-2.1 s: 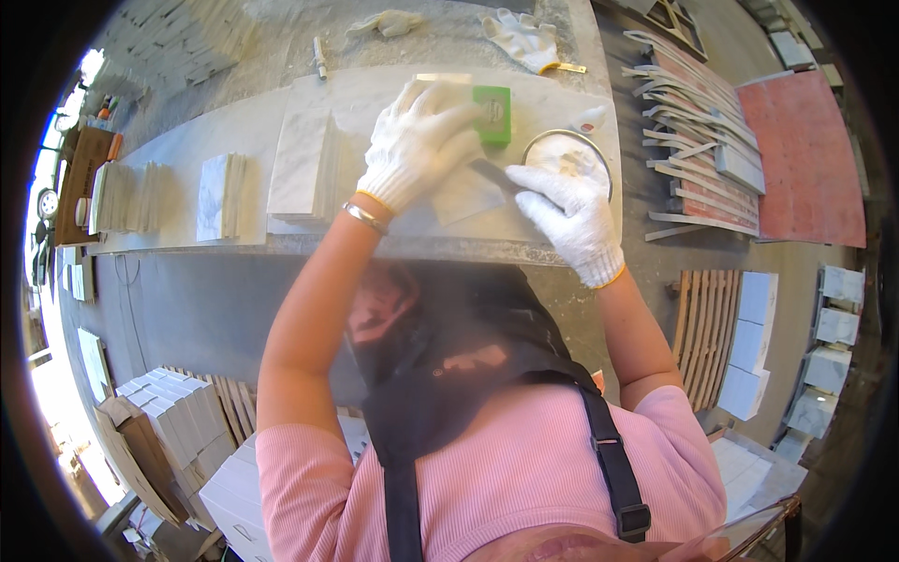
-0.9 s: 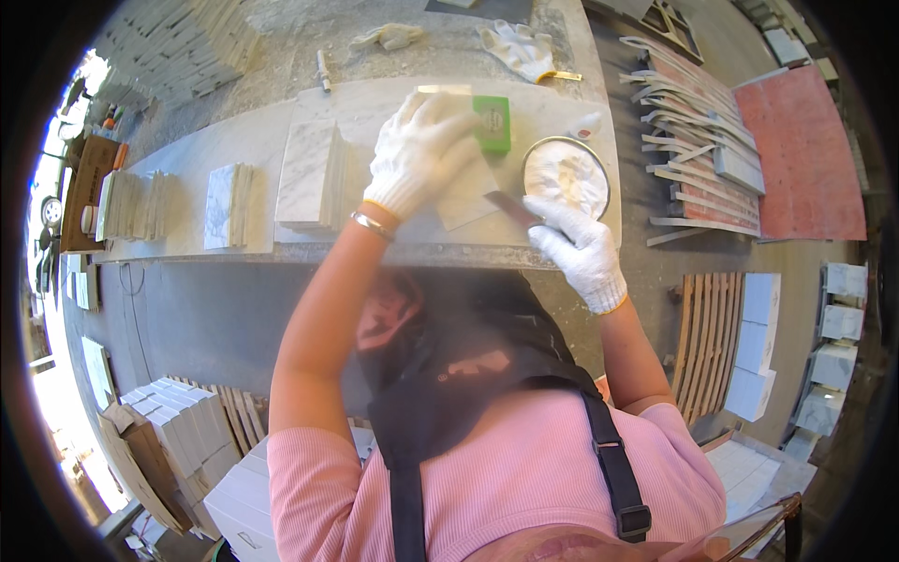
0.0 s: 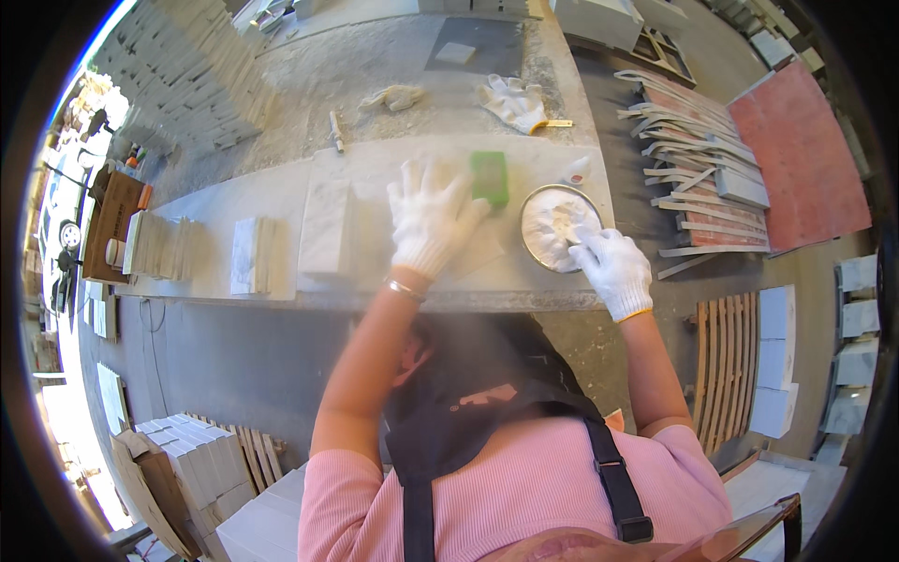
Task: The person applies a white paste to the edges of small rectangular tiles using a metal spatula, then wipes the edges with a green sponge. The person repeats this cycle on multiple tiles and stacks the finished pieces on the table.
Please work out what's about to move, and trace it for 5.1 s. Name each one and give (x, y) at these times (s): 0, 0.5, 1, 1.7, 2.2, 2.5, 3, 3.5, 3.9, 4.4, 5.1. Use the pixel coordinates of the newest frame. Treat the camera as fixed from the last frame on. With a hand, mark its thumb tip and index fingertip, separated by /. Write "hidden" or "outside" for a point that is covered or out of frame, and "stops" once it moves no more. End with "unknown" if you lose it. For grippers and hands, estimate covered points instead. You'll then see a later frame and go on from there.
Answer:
green sponge block: (489, 178) (482, 175) (488, 165) (504, 234) (510, 252) (503, 243) (505, 257) (507, 253) (508, 256) (501, 243) (507, 241)
white marble tile: (464, 236) (448, 247) stops
left hand: (480, 208)/(467, 174) (479, 207)/(479, 186) (481, 206)/(485, 187) (478, 198)/(475, 167) (473, 197)/(473, 171) (473, 196)/(473, 170) (473, 197)/(475, 171) stops
right hand: (579, 252)/(580, 237) (479, 190)/(477, 155) (480, 188)/(485, 166) (521, 234)/(511, 199) (514, 246)/(518, 209) (511, 244)/(516, 205) (510, 254)/(516, 212) (518, 253)/(520, 205) (510, 253)/(512, 211) (509, 248)/(509, 210) (520, 242)/(524, 203)

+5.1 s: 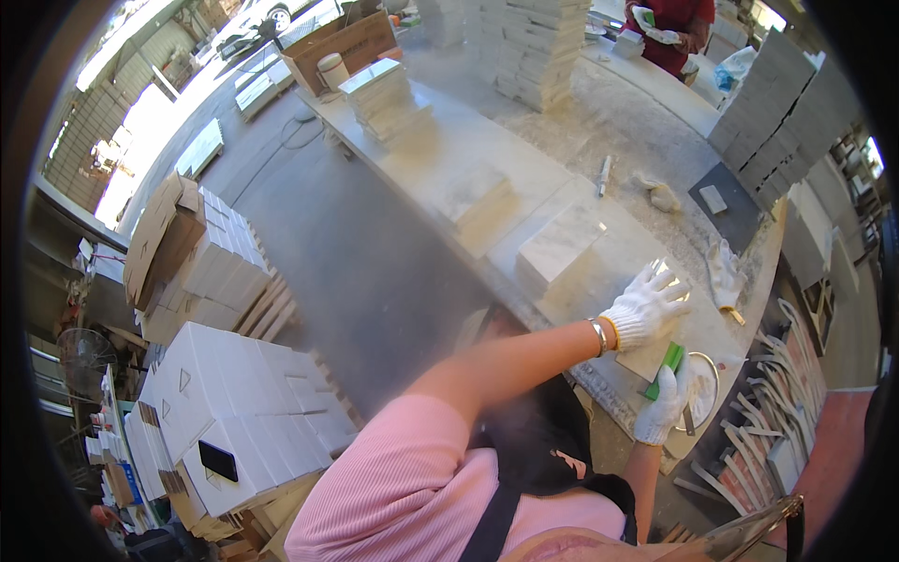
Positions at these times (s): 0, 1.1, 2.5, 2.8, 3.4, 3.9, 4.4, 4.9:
green sponge block: (666, 371) (663, 358) (682, 353) (683, 353) (682, 363) (682, 356) (684, 362) (704, 321)
left hand: (671, 323)/(688, 307) (668, 322)/(686, 307) (625, 361)/(653, 330) (630, 362)/(654, 332) (627, 364)/(657, 332) stops
right hand: (668, 378)/(685, 353) (668, 361)/(684, 336) (689, 351)/(701, 334) (689, 348)/(701, 332) (689, 356)/(703, 336) (687, 351)/(704, 333) (685, 357)/(703, 339) (713, 315)/(721, 301)

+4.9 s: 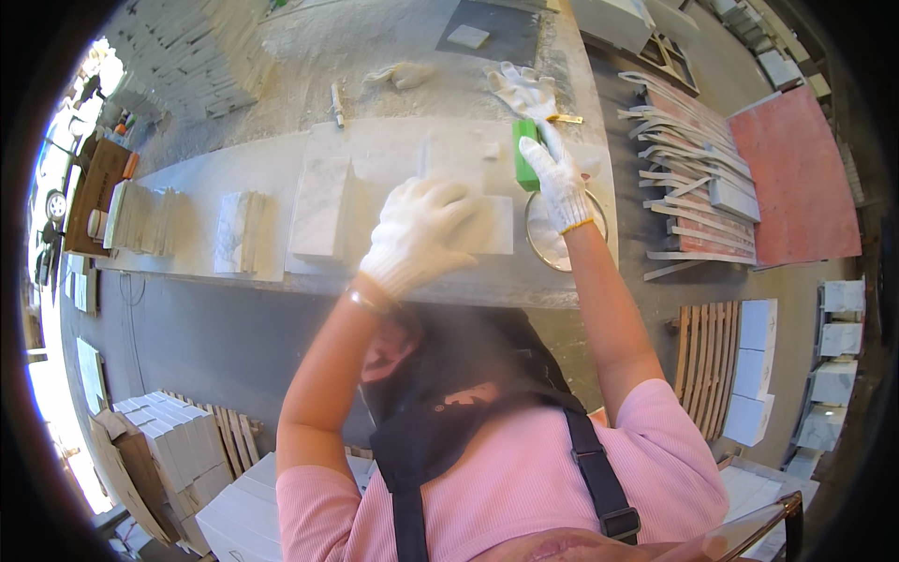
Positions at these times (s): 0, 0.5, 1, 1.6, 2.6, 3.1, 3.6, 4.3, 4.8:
metal spatula: (584, 250) (584, 248) (585, 248) (489, 235) (472, 267) (473, 235) (474, 196) (448, 199) (453, 205)
white marble tile: (471, 225) (463, 237) (459, 236) (462, 236) (453, 227) (457, 207) (469, 208) stops
left hand: (464, 261)/(473, 204) (437, 230)/(471, 208) (471, 211)/(466, 170) (467, 205)/(469, 170) (438, 218)/(459, 140) (432, 200)/(447, 164) (438, 188)/(452, 173) stops
right hand: (527, 143)/(531, 122) (590, 240)/(596, 221) (593, 257)/(592, 240) (513, 239)/(504, 225) (480, 278)/(477, 269) (491, 249)/(487, 241) (506, 202)/(490, 181) (490, 200)/(466, 185) (500, 209)/(476, 188)

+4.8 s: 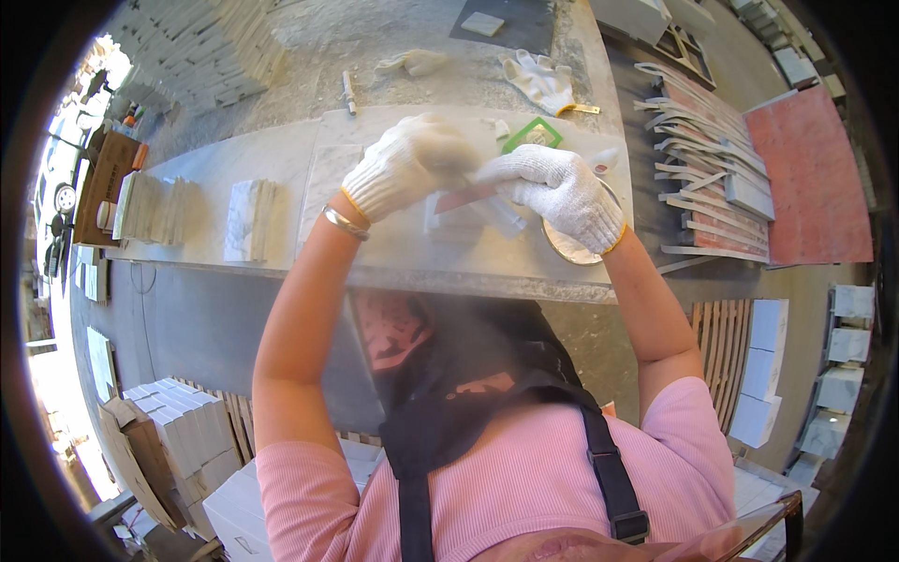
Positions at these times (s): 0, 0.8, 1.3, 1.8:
metal spatula: (468, 195) (495, 216) (498, 207) (504, 194)
right hand: (515, 200)/(491, 178) (532, 217)/(513, 200) (536, 215)/(518, 196) (539, 222)/(526, 194)

